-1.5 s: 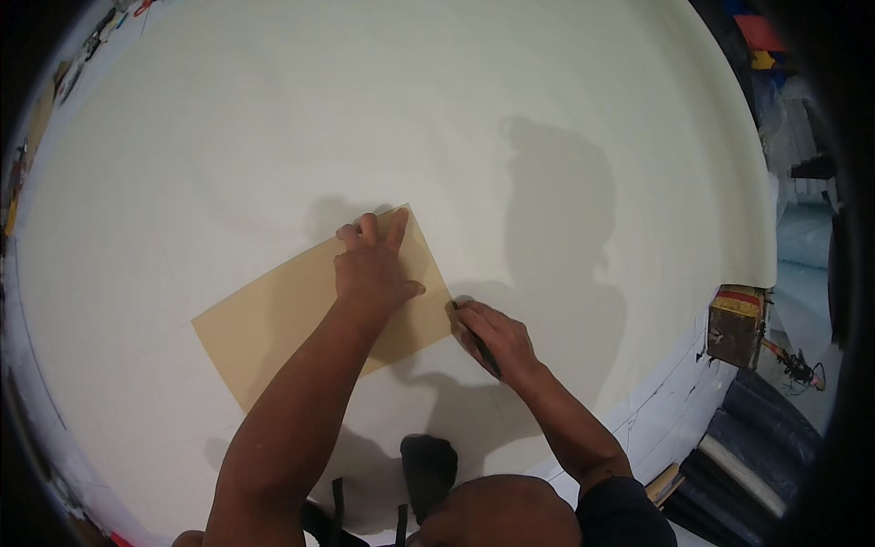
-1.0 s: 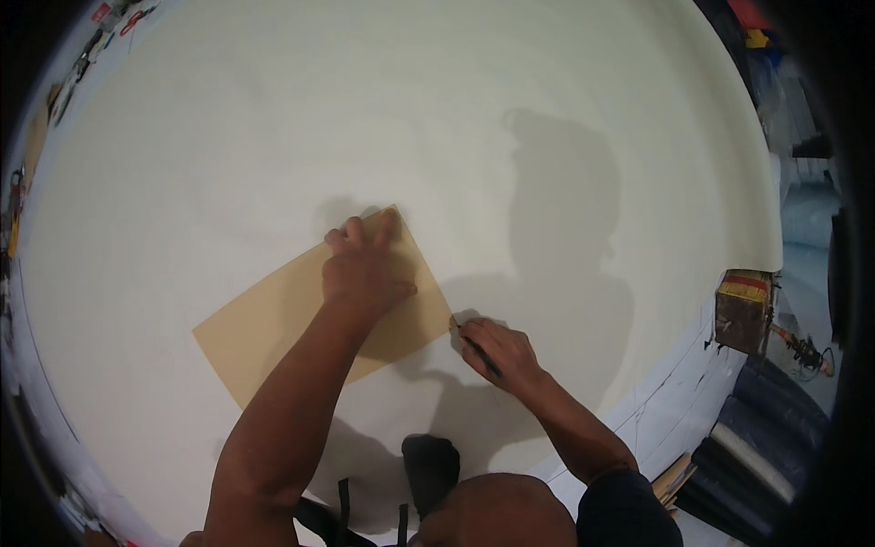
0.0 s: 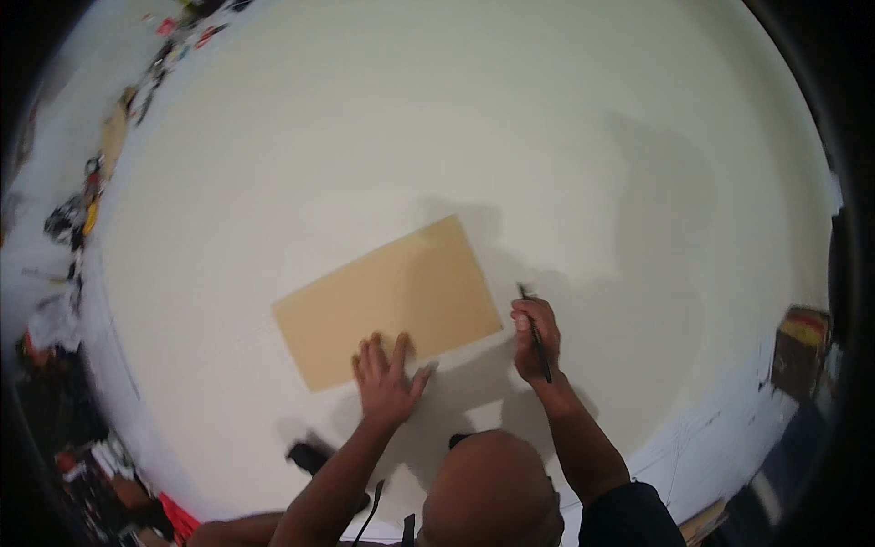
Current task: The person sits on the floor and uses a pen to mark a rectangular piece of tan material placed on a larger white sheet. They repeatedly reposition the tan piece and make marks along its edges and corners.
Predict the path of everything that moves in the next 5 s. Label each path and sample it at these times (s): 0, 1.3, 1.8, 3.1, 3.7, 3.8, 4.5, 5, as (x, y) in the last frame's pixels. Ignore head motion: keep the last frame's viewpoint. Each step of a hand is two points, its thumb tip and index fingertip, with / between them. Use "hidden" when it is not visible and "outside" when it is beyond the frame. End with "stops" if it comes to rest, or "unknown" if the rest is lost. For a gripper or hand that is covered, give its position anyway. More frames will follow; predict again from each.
tan rectangular cardboard template: (387, 304) (334, 241) (349, 235) (379, 227) (348, 229) (349, 230) (355, 234) (356, 233)
black pen: (536, 336) (510, 301) (451, 248) (471, 246) (477, 246) (477, 247) (470, 253) (471, 278)
left hand: (428, 374)/(402, 337) (309, 285)/(288, 249) (312, 291)/(294, 251) (285, 303)/(269, 266) (306, 301)/(285, 256) (306, 302)/(285, 257) (303, 308)/(284, 265) (296, 313)/(278, 263)
right hand: (522, 315)/(518, 304) (486, 295)/(493, 273) (436, 253)/(436, 221) (451, 253)/(462, 218) (453, 253)/(463, 215) (454, 253)/(463, 215) (449, 260)/(454, 223) (446, 288)/(462, 257)

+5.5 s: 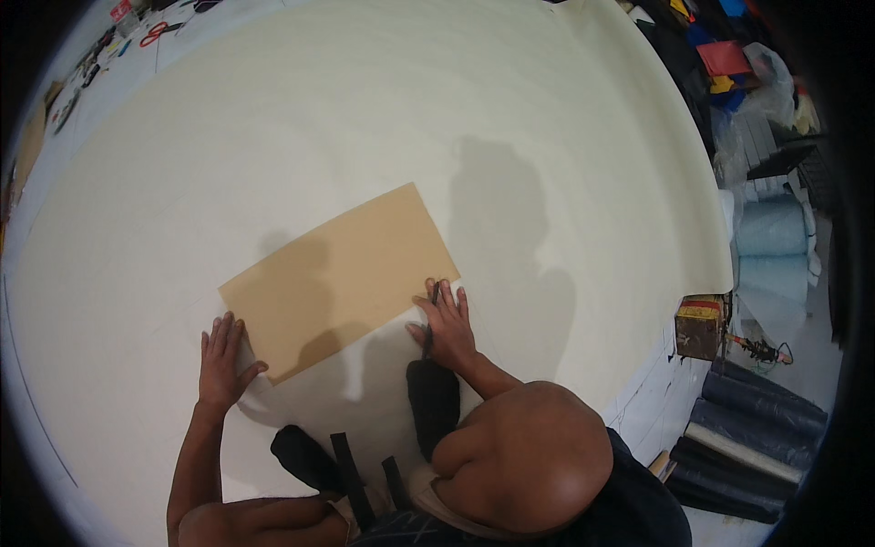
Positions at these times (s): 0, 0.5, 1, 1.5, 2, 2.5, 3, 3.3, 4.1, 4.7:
black pen: (431, 317) (436, 319) (449, 313) (454, 308) (453, 309) (454, 309) (453, 308) (455, 311) (436, 315) (437, 318)
left hand: (262, 372)/(237, 321) (265, 371)/(240, 321) (277, 363)/(252, 316) (281, 360)/(256, 313) unknown
right hand: (410, 328)/(420, 300) (413, 329)/(425, 300) (428, 322)/(438, 296) (436, 317)/(442, 290) (436, 313)/(441, 287) (435, 312)/(441, 286) (435, 313)/(441, 287) (436, 319)/(441, 290) (414, 327)/(425, 299) (415, 326)/(426, 298)

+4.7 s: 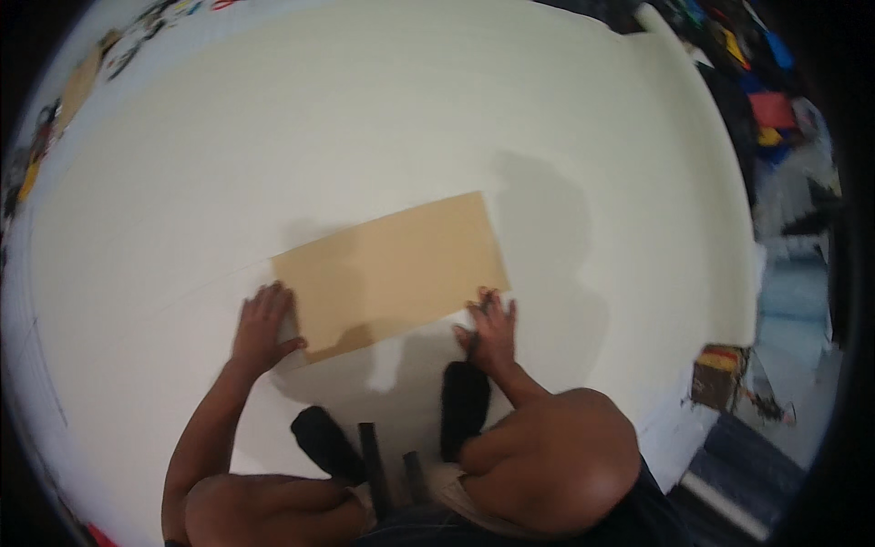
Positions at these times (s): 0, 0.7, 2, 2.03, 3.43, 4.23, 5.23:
black pen: (479, 325) (492, 321) (321, 253) (320, 254) (387, 231) (469, 201) (482, 199)
left hand: (301, 348)/(287, 291) (313, 345)/(306, 278) (335, 341)/(331, 283) (335, 341)/(331, 283) (374, 326)/(364, 271) (366, 315)/(390, 260) (423, 295)/(424, 241)
right hand: (456, 330)/(472, 304) (472, 326)/(483, 302) (305, 265)/(306, 260) (305, 265)/(305, 260) (376, 236)/(379, 231) (448, 206)/(449, 205) (466, 203)/(468, 201)

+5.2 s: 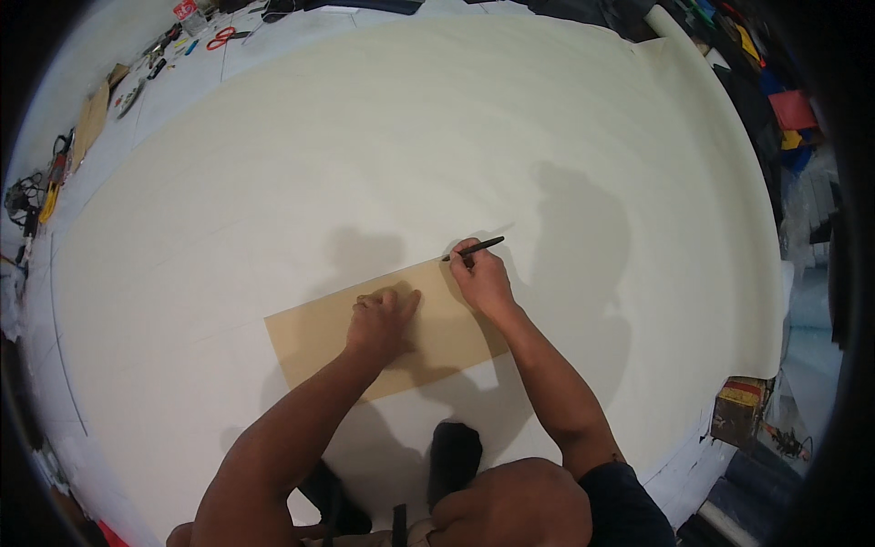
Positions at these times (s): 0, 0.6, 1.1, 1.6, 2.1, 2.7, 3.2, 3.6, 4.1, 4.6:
black pen: (473, 249) (469, 249) (489, 246) (507, 244) (501, 254) (507, 300) (525, 364) (527, 372) (493, 269) (546, 312)
left hand: (411, 350)/(413, 295) (415, 329)/(438, 287) (451, 337)/(446, 282) (447, 335)/(460, 258) (443, 323)/(460, 255) (470, 339)/(462, 259) (470, 338)/(463, 257) (469, 339)/(462, 256) (470, 337)/(463, 257) (440, 362)/(430, 309)
right hand: (455, 255)/(458, 252) (450, 257)/(451, 255) (473, 250)/(476, 248) (488, 246)/(488, 244) (485, 253)/(487, 248) (492, 299)/(497, 285) (514, 364)/(513, 346) (515, 372)/(516, 355) (487, 286)/(498, 283) (521, 304)/(519, 298)

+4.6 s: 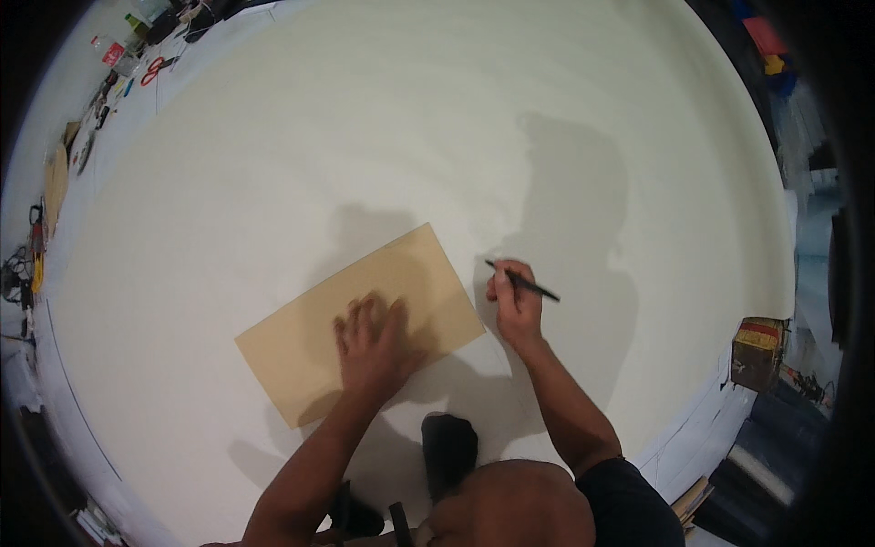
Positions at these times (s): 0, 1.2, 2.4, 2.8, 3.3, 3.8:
tan rectangular cardboard template: (360, 325) (310, 338) (311, 225) stops
black pen: (524, 282) (341, 273) (456, 193) (458, 193) (463, 196) (469, 192)
left hand: (418, 352)/(395, 298) (319, 374)/(281, 359) (335, 262)/(285, 258) (337, 264)/(285, 258) (311, 287)/(271, 277) (308, 290)/(270, 283)
right hand: (494, 277)/(491, 269) (342, 254)/(337, 236) (427, 209)/(440, 180) (428, 215)/(441, 180) (437, 211)/(444, 184) (444, 203)/(449, 179)

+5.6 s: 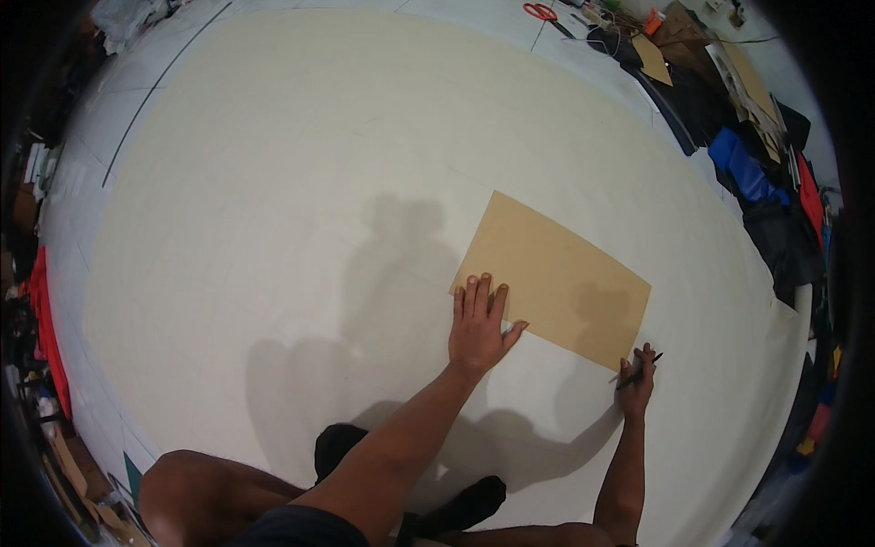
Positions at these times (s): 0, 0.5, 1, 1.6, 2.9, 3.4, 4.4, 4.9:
tan rectangular cardboard template: (558, 279) (563, 283) (573, 289) (577, 290) (564, 285) stops
black pen: (638, 371) (632, 372) (631, 369) (628, 369) (631, 367) (579, 241) (558, 221) (574, 232)
left hand: (523, 323)/(502, 288) (520, 324)/(502, 287) (508, 316)/(489, 277) (500, 313)/(484, 274) (507, 283)/(509, 223) (503, 285)/(502, 214) (502, 287)/(500, 212) (497, 285)/(517, 221)
right hand: (624, 364)/(637, 352) (622, 367)/(635, 357) (615, 359)/(630, 351) (611, 358)/(627, 350) (625, 370)/(625, 352) (568, 232)/(568, 224) (541, 218)/(542, 219) (560, 229)/(559, 233)

